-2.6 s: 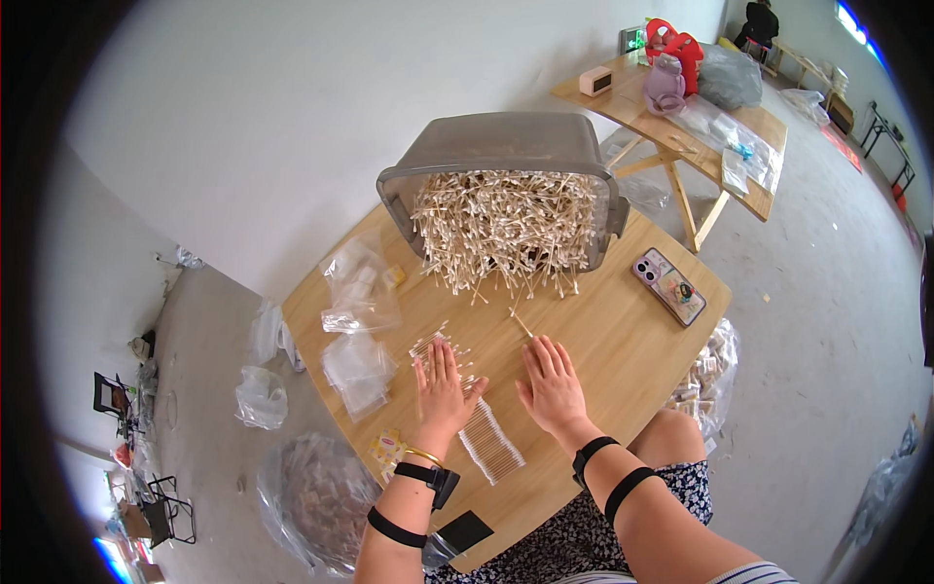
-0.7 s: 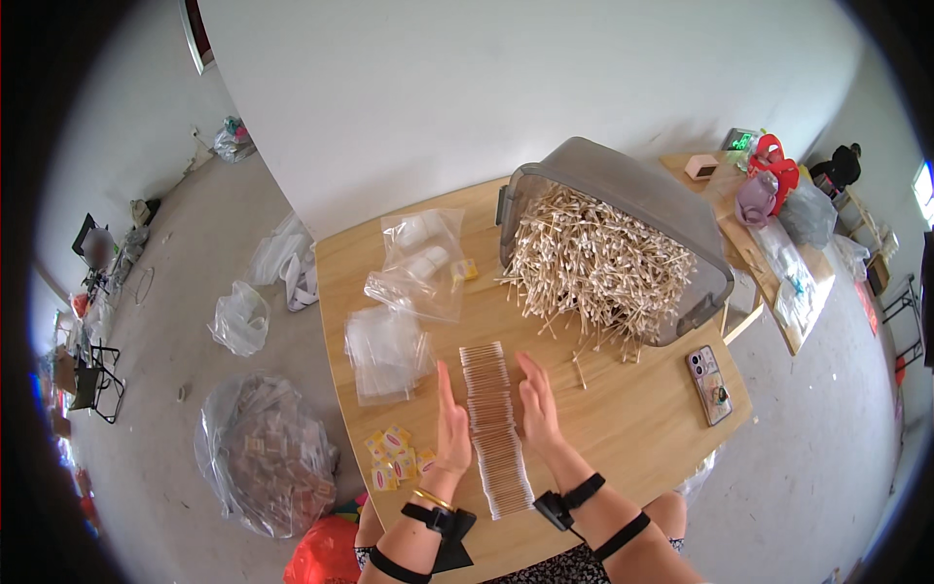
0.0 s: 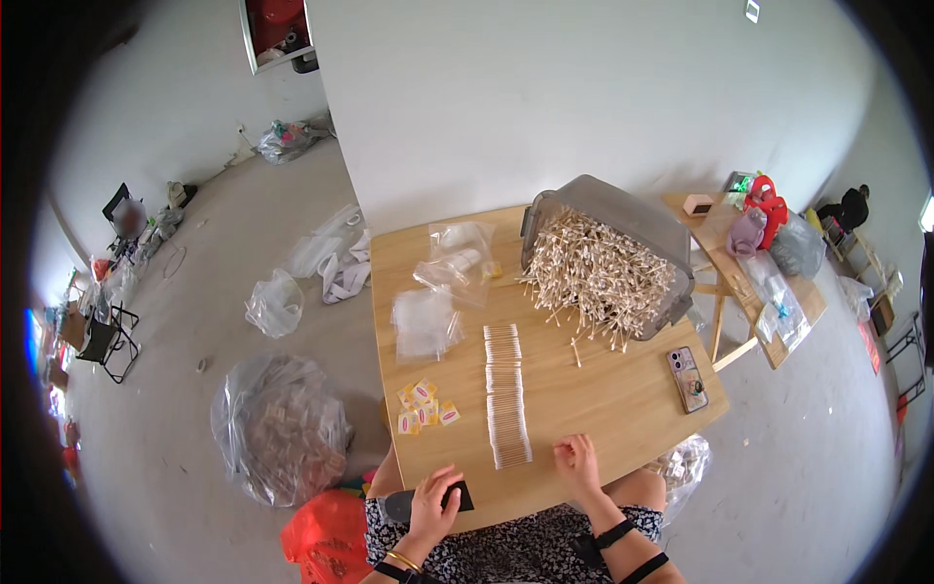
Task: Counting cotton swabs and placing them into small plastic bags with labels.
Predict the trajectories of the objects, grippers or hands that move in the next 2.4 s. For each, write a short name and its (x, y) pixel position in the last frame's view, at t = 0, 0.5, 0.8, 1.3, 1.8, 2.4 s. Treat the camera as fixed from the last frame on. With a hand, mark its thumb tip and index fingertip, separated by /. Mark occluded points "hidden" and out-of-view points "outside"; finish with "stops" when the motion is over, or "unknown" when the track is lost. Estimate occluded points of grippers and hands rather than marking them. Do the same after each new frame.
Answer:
left hand: (461, 491)/(459, 475) (466, 505)/(452, 479) (475, 490)/(459, 463) (527, 481)/(503, 445) (522, 486)/(502, 450) (512, 491)/(501, 455)
right hand: (558, 450)/(558, 444) (522, 452)/(515, 436) (521, 447)/(510, 435) (521, 453)/(512, 440) (525, 457)/(514, 443) (533, 460)/(522, 444)

